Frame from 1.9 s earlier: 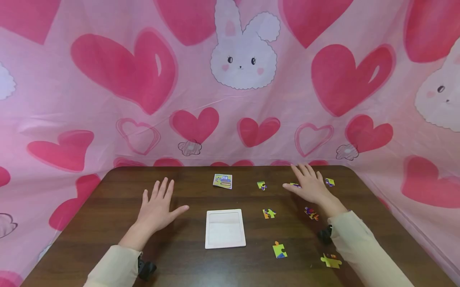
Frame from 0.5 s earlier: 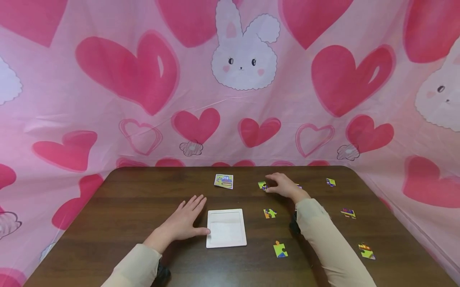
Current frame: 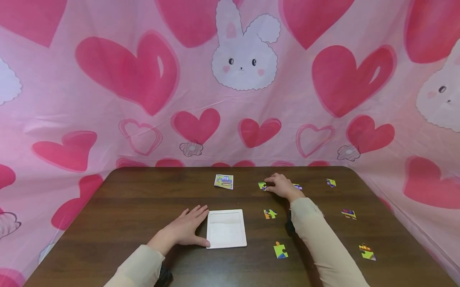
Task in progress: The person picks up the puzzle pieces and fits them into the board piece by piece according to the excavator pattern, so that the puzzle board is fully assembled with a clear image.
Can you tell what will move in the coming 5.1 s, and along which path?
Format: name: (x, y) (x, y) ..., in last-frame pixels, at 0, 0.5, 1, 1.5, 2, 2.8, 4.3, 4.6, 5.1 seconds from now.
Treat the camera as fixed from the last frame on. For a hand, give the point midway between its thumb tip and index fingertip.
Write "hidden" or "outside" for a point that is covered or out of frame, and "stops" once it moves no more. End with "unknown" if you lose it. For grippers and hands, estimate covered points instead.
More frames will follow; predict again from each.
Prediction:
green corner puzzle piece with a dark circle: (262, 186) (263, 186) (257, 182) (233, 192) (217, 213) (214, 219) stops
right hand: (266, 187) (266, 187) (261, 184) (237, 194) (221, 215) (219, 220) (214, 222) (215, 220) (245, 182)

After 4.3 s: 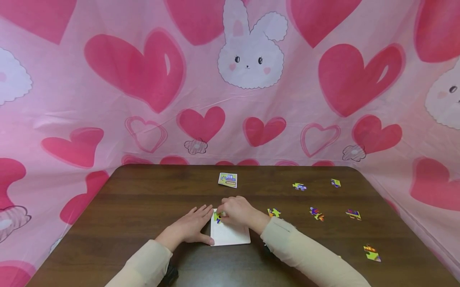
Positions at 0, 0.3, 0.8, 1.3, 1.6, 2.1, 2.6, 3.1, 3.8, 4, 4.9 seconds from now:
green puzzle piece with blue cab window: (299, 187) (299, 187) (299, 187) (299, 187) (299, 187) (299, 186) (299, 186) (292, 180) (258, 185) (245, 195) (229, 215)
right hand: (219, 220) (219, 218) (250, 181) (287, 170) (297, 175) (304, 188) (305, 190) (296, 183) (262, 188) (249, 199) (231, 219)

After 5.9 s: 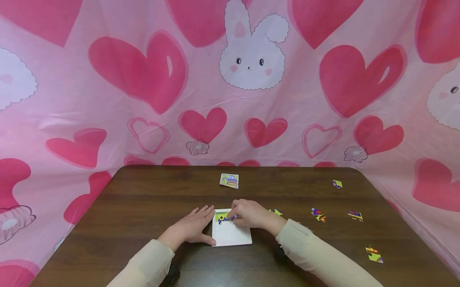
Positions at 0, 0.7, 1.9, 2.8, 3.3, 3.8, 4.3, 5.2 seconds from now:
green corner puzzle piece with a purple patch: (337, 184) (337, 184) (337, 184) (337, 184) (335, 187) (335, 188) (334, 191) (287, 176)
right hand: (229, 224) (238, 205) (332, 164) (343, 191) (339, 195) (338, 191) (336, 194) (288, 179)

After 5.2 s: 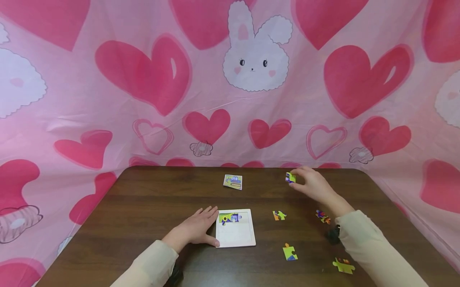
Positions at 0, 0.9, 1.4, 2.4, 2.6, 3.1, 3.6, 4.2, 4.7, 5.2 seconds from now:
green corner puzzle piece with a purple patch: (290, 178) (248, 209) (245, 217) stops
green puzzle piece with an orange edge: (280, 215) (280, 215) (280, 215) (280, 215) (280, 215) (280, 215) (278, 215) (279, 216) (276, 214) (255, 213)
right hand: (292, 181) (248, 214) (243, 223) (242, 222) (247, 216) (271, 210) (282, 218) (283, 221) (280, 218) (258, 218)

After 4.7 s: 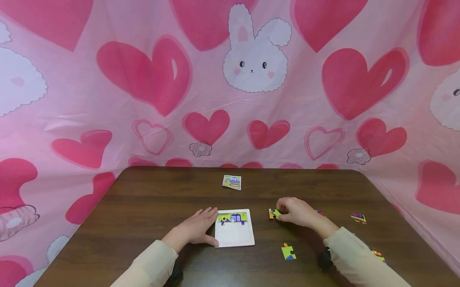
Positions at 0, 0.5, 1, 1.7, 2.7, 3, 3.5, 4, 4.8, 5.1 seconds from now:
green puzzle piece with an orange edge: (275, 214) (254, 213) (227, 224) (224, 227) stops
right hand: (279, 218) (257, 218) (233, 226) (227, 231) (223, 232) (227, 227) (256, 210) (294, 205) (325, 220) (326, 222)

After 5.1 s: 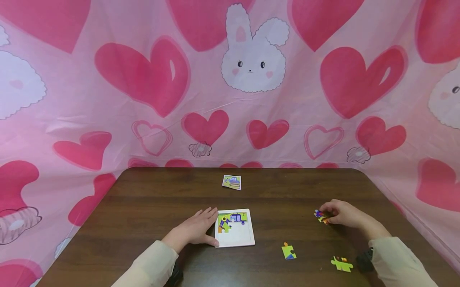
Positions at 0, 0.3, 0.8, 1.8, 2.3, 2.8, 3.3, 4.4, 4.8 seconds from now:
purple, red and orange puzzle piece: (321, 216) (322, 216) (317, 213) (266, 209) (241, 224) (234, 227) stops
right hand: (326, 221) (326, 222) (323, 218) (271, 213) (244, 226) (238, 229) (236, 230) (233, 231) (232, 232)

